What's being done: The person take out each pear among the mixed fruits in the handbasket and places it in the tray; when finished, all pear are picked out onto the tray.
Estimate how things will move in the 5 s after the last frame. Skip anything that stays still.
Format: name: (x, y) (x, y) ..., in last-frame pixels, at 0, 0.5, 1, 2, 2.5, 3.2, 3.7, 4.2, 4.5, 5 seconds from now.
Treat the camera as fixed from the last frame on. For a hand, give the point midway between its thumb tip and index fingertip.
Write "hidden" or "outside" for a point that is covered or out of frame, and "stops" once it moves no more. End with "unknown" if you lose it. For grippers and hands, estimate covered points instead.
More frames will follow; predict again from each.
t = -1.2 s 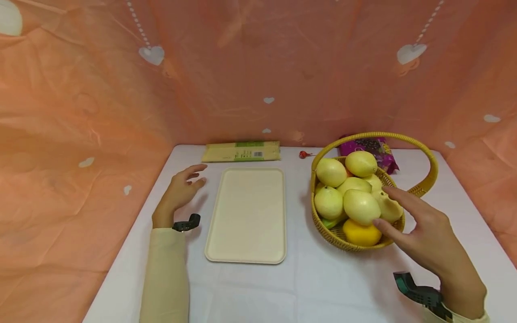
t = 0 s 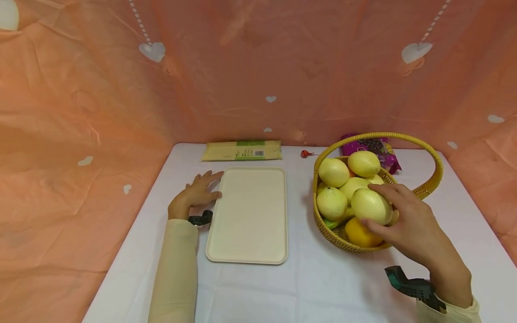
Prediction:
pale yellow pear: (371, 206) (347, 183) (301, 168) (238, 164) (234, 171) stops
right hand: (362, 205) (339, 185) (295, 169) (234, 163) (229, 170) (234, 168) (247, 194) (338, 212) (382, 208) (385, 207)

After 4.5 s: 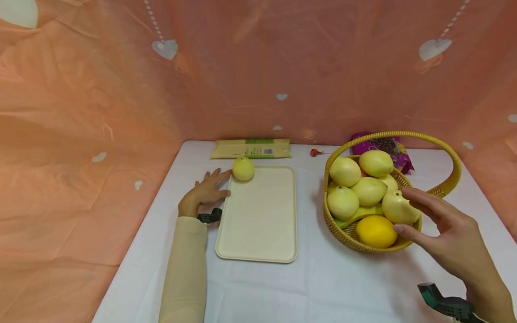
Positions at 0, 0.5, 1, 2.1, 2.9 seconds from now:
pale yellow pear: (400, 207) (400, 208) (398, 212) (398, 212) (390, 188)
right hand: (395, 209) (397, 208) (392, 212) (394, 211) (388, 191)

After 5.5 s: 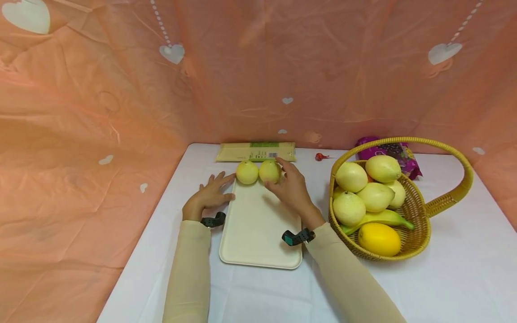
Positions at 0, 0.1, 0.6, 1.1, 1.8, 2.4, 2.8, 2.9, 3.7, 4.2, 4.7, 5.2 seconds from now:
pale yellow pear: (349, 208) (349, 208) (349, 208) (349, 208) (349, 208) (349, 212) (351, 216) (351, 216) (364, 201) (342, 188) (307, 179) (268, 180)
right hand: (267, 170) (266, 172) (300, 196) (384, 213) (362, 213) (350, 211) (347, 214) (346, 215) (359, 199) (337, 188) (303, 179) (264, 179)

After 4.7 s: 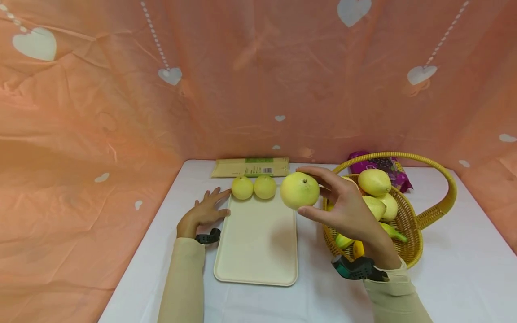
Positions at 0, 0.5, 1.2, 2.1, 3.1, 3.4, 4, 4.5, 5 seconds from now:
pale yellow pear: (300, 191) (262, 193) (244, 204) (240, 206) stops
right hand: (295, 191) (257, 192) (239, 201) (237, 205) (330, 231) (371, 224) (380, 212) (367, 209) (364, 211)

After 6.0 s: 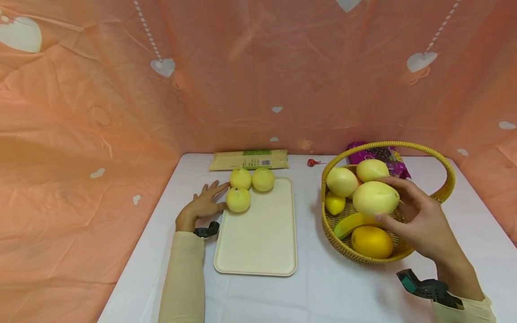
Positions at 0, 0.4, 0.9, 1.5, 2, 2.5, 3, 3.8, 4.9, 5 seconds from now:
pale yellow pear: (376, 199) (351, 200) (321, 196) (283, 193) (265, 184) (262, 194) (262, 200) stops
right hand: (374, 198) (350, 199) (318, 196) (280, 192) (262, 183) (258, 192) (257, 198) (269, 204) (366, 187) (362, 184)

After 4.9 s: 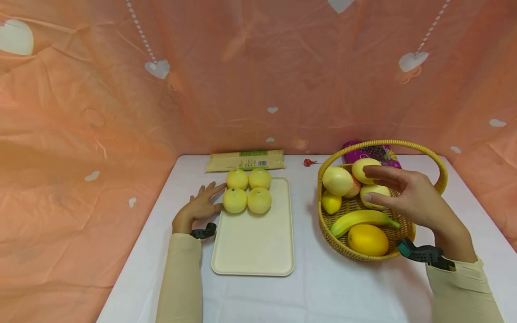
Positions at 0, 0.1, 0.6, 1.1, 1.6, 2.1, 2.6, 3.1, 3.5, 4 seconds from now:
pale yellow pear: (337, 181) (337, 181) (337, 181) (338, 186) (348, 195) (335, 205) (287, 209) (246, 219) (236, 225) (235, 228)
right hand: (362, 185) (358, 183) (336, 179) (328, 185) (339, 194) (330, 204) (281, 209) (240, 221) (230, 226) (229, 228)

